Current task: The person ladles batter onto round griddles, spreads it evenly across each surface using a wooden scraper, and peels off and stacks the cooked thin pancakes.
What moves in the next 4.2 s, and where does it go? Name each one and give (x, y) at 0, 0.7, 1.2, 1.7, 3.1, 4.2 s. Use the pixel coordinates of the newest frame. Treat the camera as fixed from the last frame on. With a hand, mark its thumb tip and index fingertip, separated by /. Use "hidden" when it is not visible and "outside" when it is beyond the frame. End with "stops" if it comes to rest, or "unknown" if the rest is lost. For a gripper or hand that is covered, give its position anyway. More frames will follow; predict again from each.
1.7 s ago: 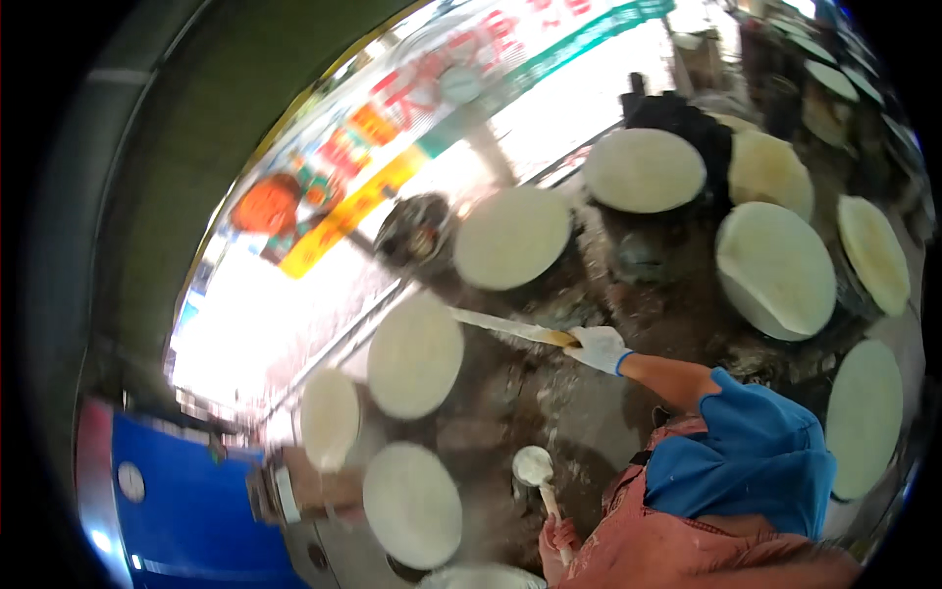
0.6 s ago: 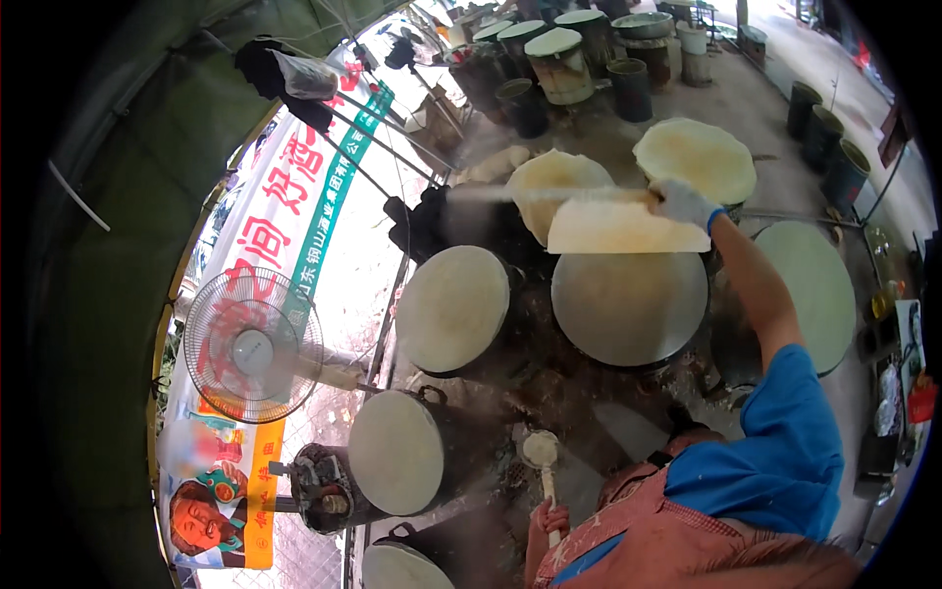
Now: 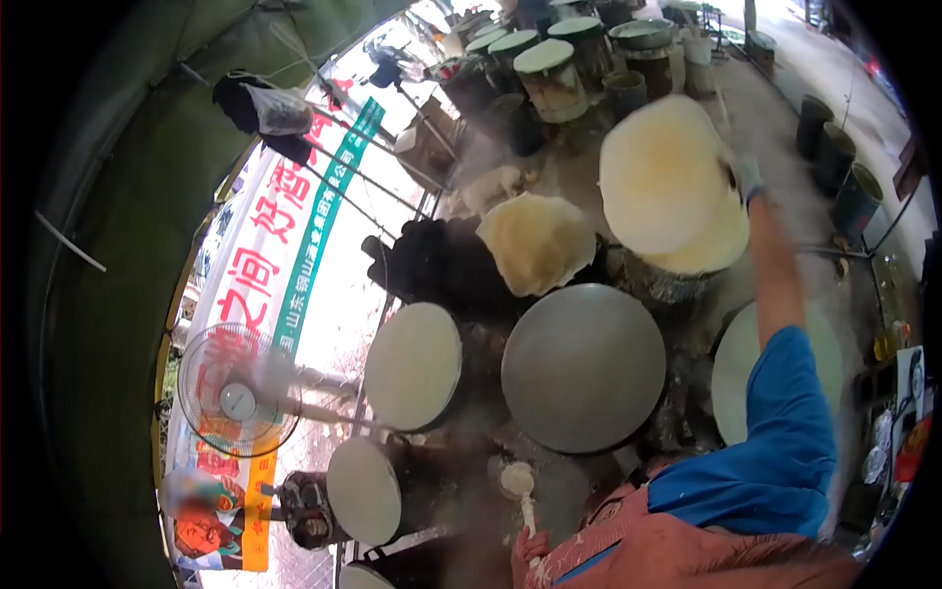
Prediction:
ladle with wooden handle: (525, 502) (519, 514) (477, 587) outside outside hidden
long flat wooden scraper: (727, 144) (732, 230) (433, 454) (417, 510) (291, 420) (365, 539)
thin round pancake: (662, 177) (678, 227) stops
thin round pancake: (364, 490) (364, 490) (364, 490) (364, 490) (343, 427) (365, 477)
left hand: (528, 536)/(531, 542) (527, 536)/(534, 527) outside outside outside unknown
right hand: (719, 156)/(728, 169) (736, 265)/(745, 264) (480, 461)/(489, 450) (447, 496)/(451, 484) (326, 401)/(328, 393) (386, 513)/(380, 505)

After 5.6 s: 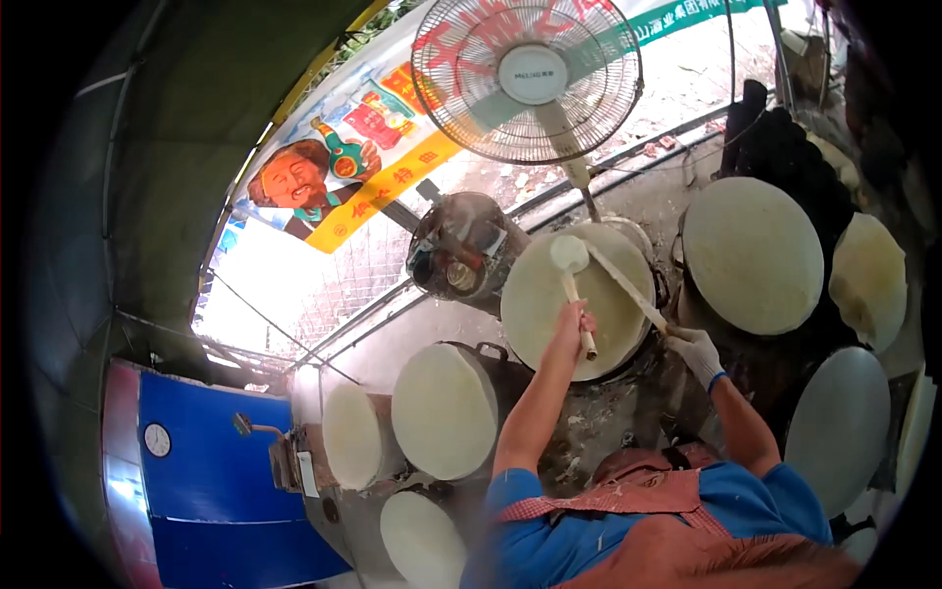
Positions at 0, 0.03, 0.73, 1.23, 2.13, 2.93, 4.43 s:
ladle with wooden handle: (573, 292) (573, 295) (552, 309) (494, 367) (534, 521) outside outside
long flat wooden scraper: (630, 290) (630, 292) (615, 313) (667, 300) (653, 309) outside outside
left hand: (582, 299)/(578, 309) (582, 300)/(576, 309) (553, 313)/(556, 319) (487, 404)/(495, 405) (534, 540)/(541, 555) outside outside
right hand: (674, 340)/(673, 330) (671, 342)/(670, 333) (654, 361)/(658, 355) (689, 343)/(695, 343) (688, 358)/(692, 346) outside outside

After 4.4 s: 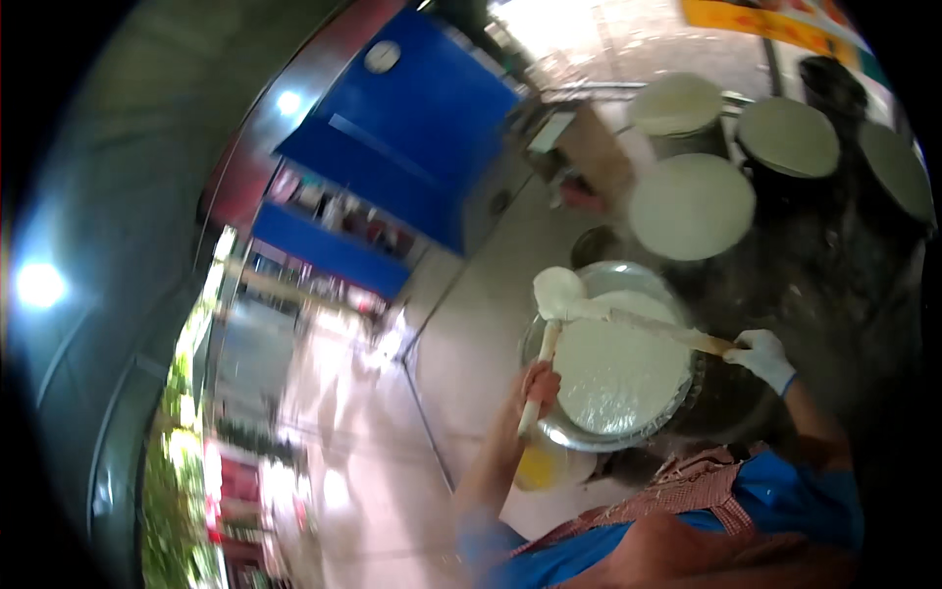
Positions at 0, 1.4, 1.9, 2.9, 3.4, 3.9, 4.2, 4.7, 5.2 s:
ladle with wooden handle: (548, 342) hidden hidden hidden hidden (899, 281) (922, 320) (929, 309) (914, 285)

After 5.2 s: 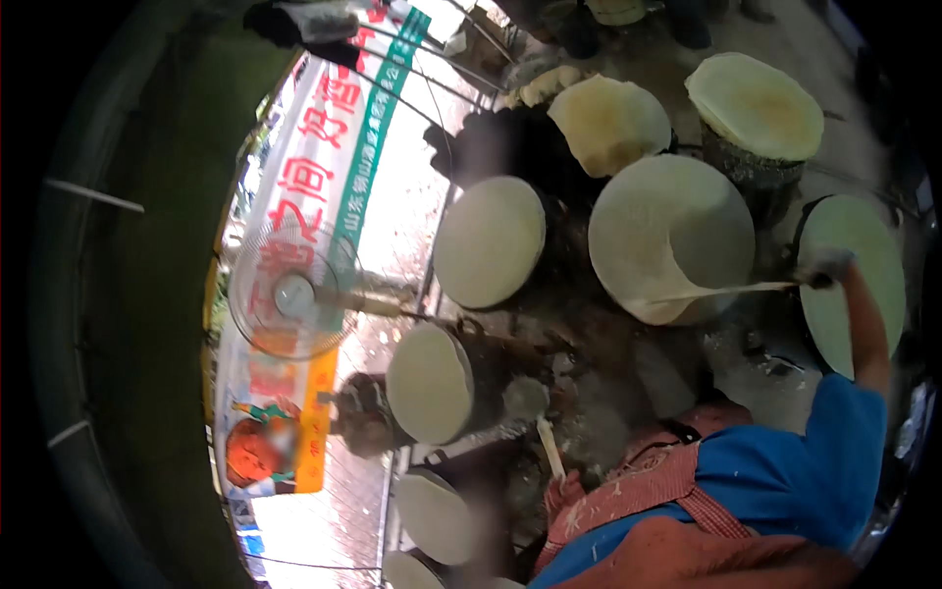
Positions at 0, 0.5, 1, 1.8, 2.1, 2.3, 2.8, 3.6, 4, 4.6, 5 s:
ladle with wooden handle: (545, 431) (528, 441) (520, 457) (585, 404) (585, 408) (581, 410) (557, 401) (595, 321) (616, 328) (584, 393) (557, 422)
long flat wooden scraper: (729, 290) (672, 335) (721, 326) (778, 283) (749, 276) (729, 184) (709, 288) (768, 264) (709, 316) (764, 227) (629, 243)
left hand: (558, 471)/(566, 472) (526, 480)/(534, 482) (528, 497)/(537, 482) (567, 459)/(564, 469) (583, 452)/(579, 464) (584, 450)/(579, 463) (557, 446)/(551, 458) (604, 340)/(600, 343) (624, 347)/(625, 348) (580, 411)/(580, 433) (556, 440)/(554, 460)
right hand: (814, 287)/(819, 288) (699, 389)/(705, 384) (728, 369)/(733, 364) (764, 316)/(765, 316) (760, 318)/(763, 311) (763, 240)/(762, 237) (728, 326)/(726, 324) (780, 319)/(785, 319) (732, 374)/(735, 369) (781, 298)/(786, 289) (689, 281)/(688, 282)

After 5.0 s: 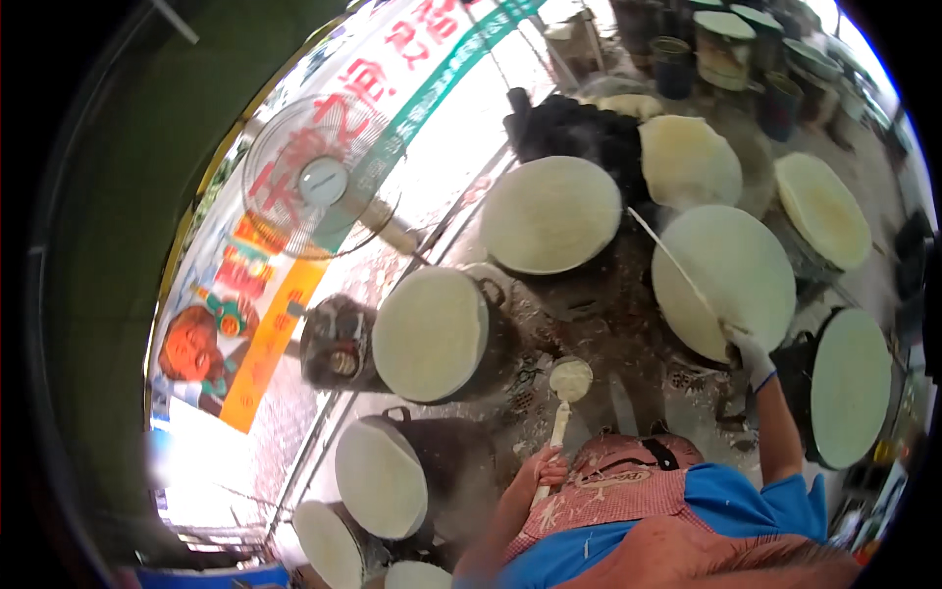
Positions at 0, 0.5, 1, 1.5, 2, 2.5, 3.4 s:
ladle with wooden handle: (561, 421) (533, 444) (529, 542) (534, 588) (505, 586) outside outside
long flat wooden scraper: (683, 272) (558, 282) (432, 433) (410, 552) (228, 497) (271, 542) outside
thin round pancake: (381, 477) (381, 477) (381, 477) (368, 489) (261, 443) (272, 526) (331, 540)
left hand: (553, 440)/(549, 460) (539, 462)/(548, 465) (543, 549)/(548, 548) outside (531, 588)/outside (529, 585)/(536, 584) outside
right hand: (726, 325)/(721, 327) (619, 320)/(621, 306) (498, 428)/(496, 411) (405, 512)/(396, 504) (228, 446)/(226, 443) (219, 508)/(221, 505) (356, 566)/(354, 560)

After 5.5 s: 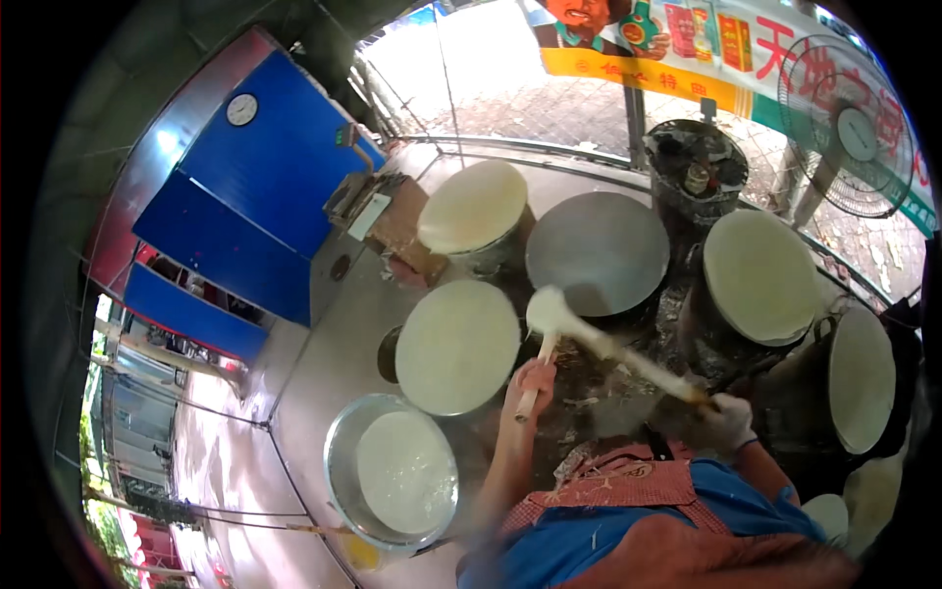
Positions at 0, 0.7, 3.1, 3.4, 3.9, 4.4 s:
ladle with wooden handle: (545, 350) (586, 214) (496, 428) (508, 409) (509, 427) (484, 424)
long flat wooden scraper: (640, 365) (648, 238) (564, 232) (565, 234) (577, 264) (648, 301)
left hand: (533, 357)/(551, 350) (583, 247)/(577, 220) (521, 469)/(501, 452) (541, 443)/(518, 423) (542, 465)/(514, 448) (499, 470)/(482, 443)
right hand: (702, 411)/(709, 403) (665, 275)/(667, 269) (624, 237)/(627, 240) (636, 241)/(639, 244) (630, 245)/(631, 247) (686, 360)/(685, 356)

